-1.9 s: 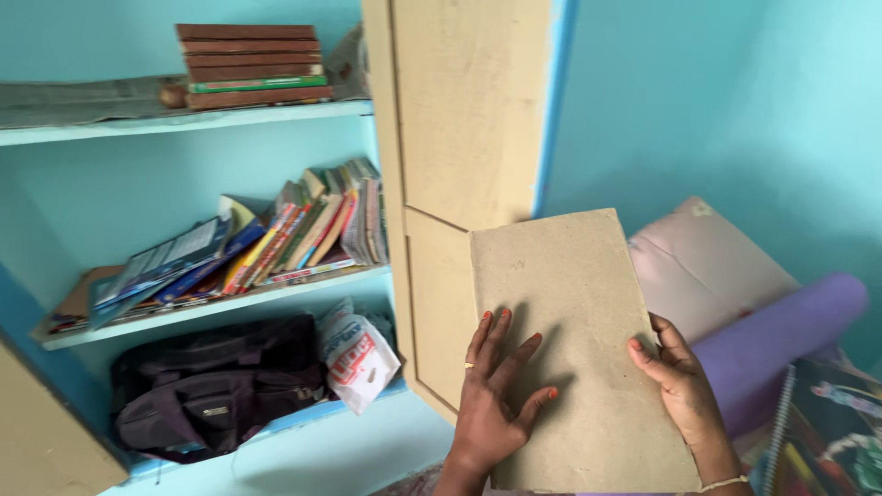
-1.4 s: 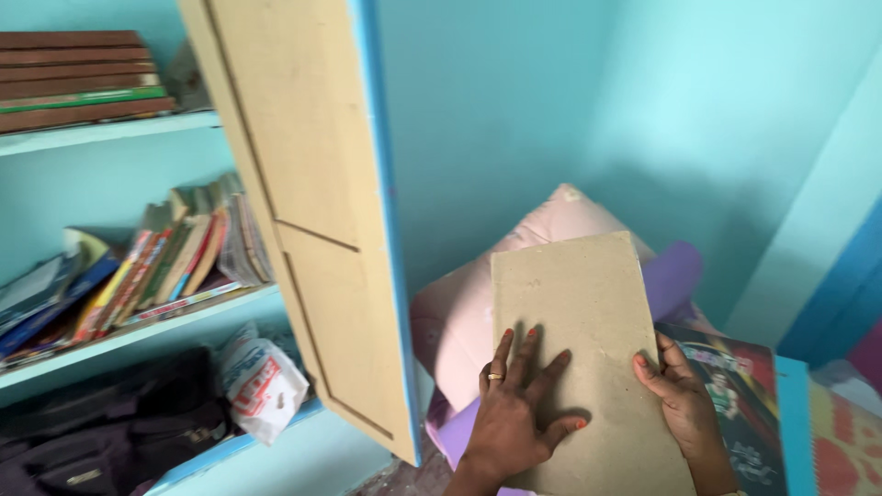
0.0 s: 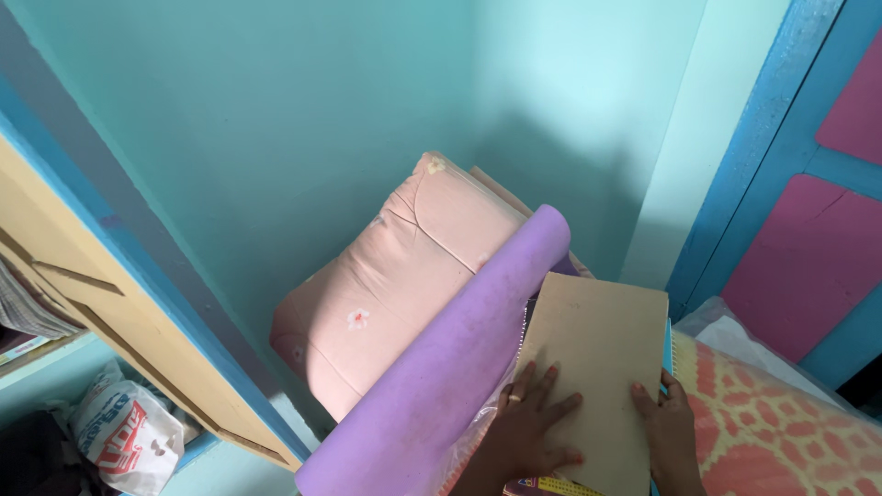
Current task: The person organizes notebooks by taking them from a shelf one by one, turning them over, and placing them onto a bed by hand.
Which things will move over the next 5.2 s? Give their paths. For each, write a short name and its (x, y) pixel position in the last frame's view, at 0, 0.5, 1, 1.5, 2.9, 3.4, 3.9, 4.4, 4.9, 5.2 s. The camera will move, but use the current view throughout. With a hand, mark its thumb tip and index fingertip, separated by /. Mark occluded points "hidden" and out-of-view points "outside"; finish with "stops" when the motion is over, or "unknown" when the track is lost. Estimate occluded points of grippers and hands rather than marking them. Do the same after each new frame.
plain tan notebook: (593, 383) (592, 377) (592, 374) (592, 371) (622, 356) hidden hidden hidden hidden hidden
left hand: (578, 466)/(576, 405) (590, 471)/(574, 398) (582, 447)/(575, 390) (582, 431)/(578, 381) (467, 423)/(446, 373) (323, 440)/(290, 394) outside/(11, 448) outside outside outside
right hand: (638, 384)/(649, 369) (609, 386)/(632, 353) (604, 379)/(631, 359) (596, 377)/(619, 353) (472, 365)/(492, 314) (323, 392)/(335, 329) (123, 389)/(161, 328) outside/(10, 354) outside outside

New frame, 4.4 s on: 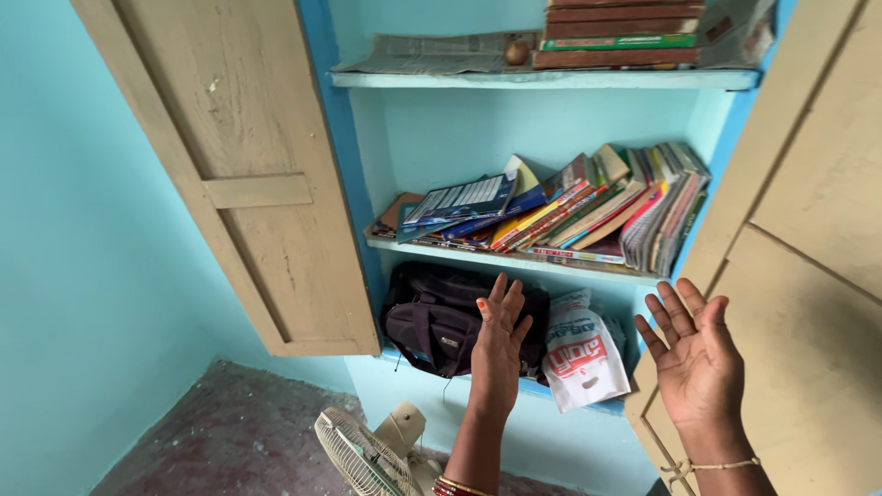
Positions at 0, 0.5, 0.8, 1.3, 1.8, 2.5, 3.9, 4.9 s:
blue and white chemistry book: (462, 200) (462, 200) (462, 200) (462, 200) (462, 200) (462, 200) (439, 170) (459, 167)
left hand: (477, 306)/(501, 276) (459, 272)/(478, 253) (485, 247)/(498, 232) (471, 229)/(484, 218) (442, 208)/(462, 199) (422, 215)/(445, 210) (419, 204)/(450, 201) (428, 212)/(456, 201)
right hand: (726, 302)/(677, 283) (697, 241)/(651, 237) (701, 210)/(654, 211) (658, 176)/(617, 179) (603, 154)/(571, 163) (522, 144)/(505, 156) (508, 161)/(492, 176) (516, 187)/(535, 174)

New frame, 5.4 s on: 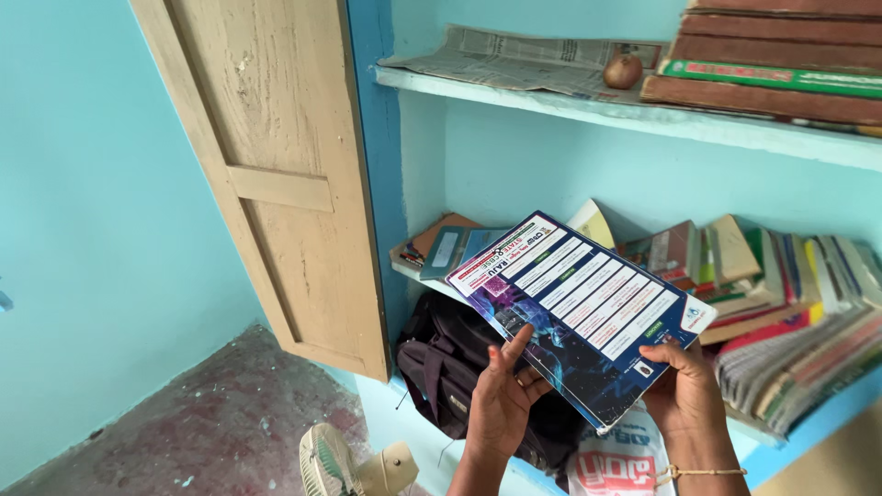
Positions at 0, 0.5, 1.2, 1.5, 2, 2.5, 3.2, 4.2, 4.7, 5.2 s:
blue and white chemistry book: (582, 314) (634, 395) outside outside outside hidden hidden hidden hidden hidden
left hand: (482, 349)/(530, 333) (583, 466)/(567, 391) outside outside outside unknown
right hand: (647, 350)/(657, 308) (709, 434)/(734, 386) outside outside unknown

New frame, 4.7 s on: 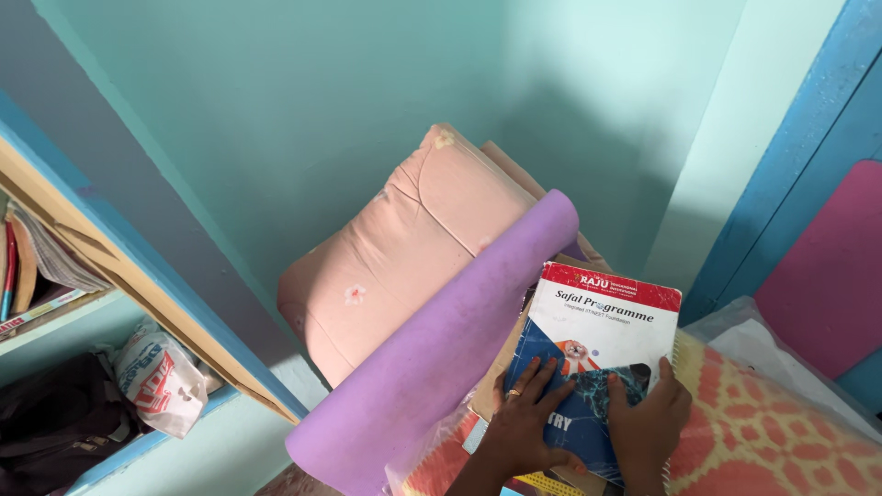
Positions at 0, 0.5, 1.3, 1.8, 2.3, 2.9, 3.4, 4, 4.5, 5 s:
blue and white chemistry book: (593, 369) (591, 367) (618, 363) hidden hidden hidden hidden hidden hidden hidden
left hand: (580, 477)/(571, 386) (590, 446)/(572, 385) (499, 407)/(477, 345) (275, 379)/(234, 321) (1, 431)/outside outside outside outside outside outside
right hand: (614, 379)/(670, 363) (593, 383)/(618, 356) (532, 323)/(556, 299) (236, 285)/(262, 249) (6, 352)/(38, 311) outside/(2, 261) (1, 220)/(19, 207) outside outside outside

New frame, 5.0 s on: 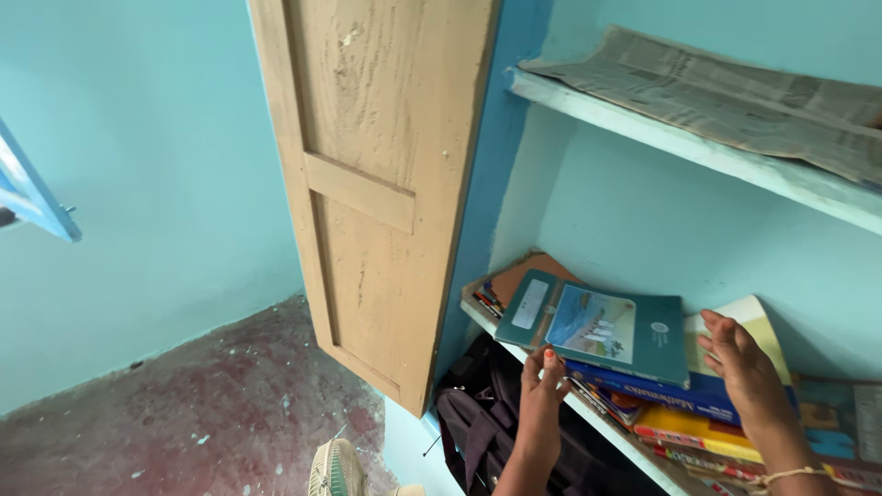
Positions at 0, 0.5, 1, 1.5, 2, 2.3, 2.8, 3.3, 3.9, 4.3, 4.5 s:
teal notebook with beach picture: (595, 327) (600, 323) (597, 322) (587, 315) (589, 313) (600, 315) (700, 424) outside outside outside hidden
left hand: (549, 351)/(551, 348) (533, 343)/(545, 338) (549, 337)/(571, 334) (611, 341)/(570, 317) (593, 349)/(560, 314) (574, 360)/(553, 312) (631, 459)/(633, 390) outside/(663, 481) outside outside unknown
right hand: (730, 323)/(707, 317) (739, 315)/(714, 315) (744, 316)/(716, 318) (726, 318)/(703, 321) (712, 303)/(702, 311) (805, 315)/(723, 325) (857, 422)/(752, 397) outside outside unknown

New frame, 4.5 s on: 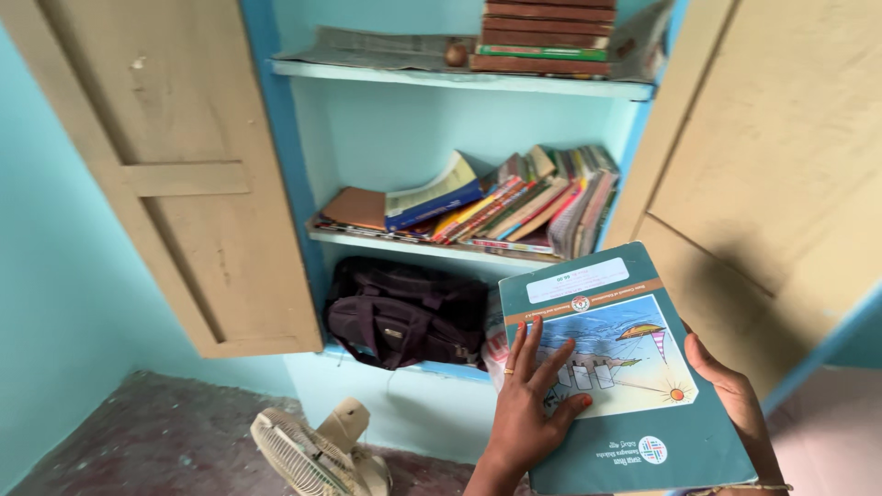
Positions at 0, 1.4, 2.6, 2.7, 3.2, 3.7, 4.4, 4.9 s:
teal notebook with beach picture: (616, 368) outside outside outside outside outside hidden hidden
left hand: (588, 403)/(571, 346) outside outside outside outside outside outside (717, 474)/(669, 393)
right hand: (695, 334)/(647, 319) outside outside outside outside outside outside (859, 461)/(853, 418)

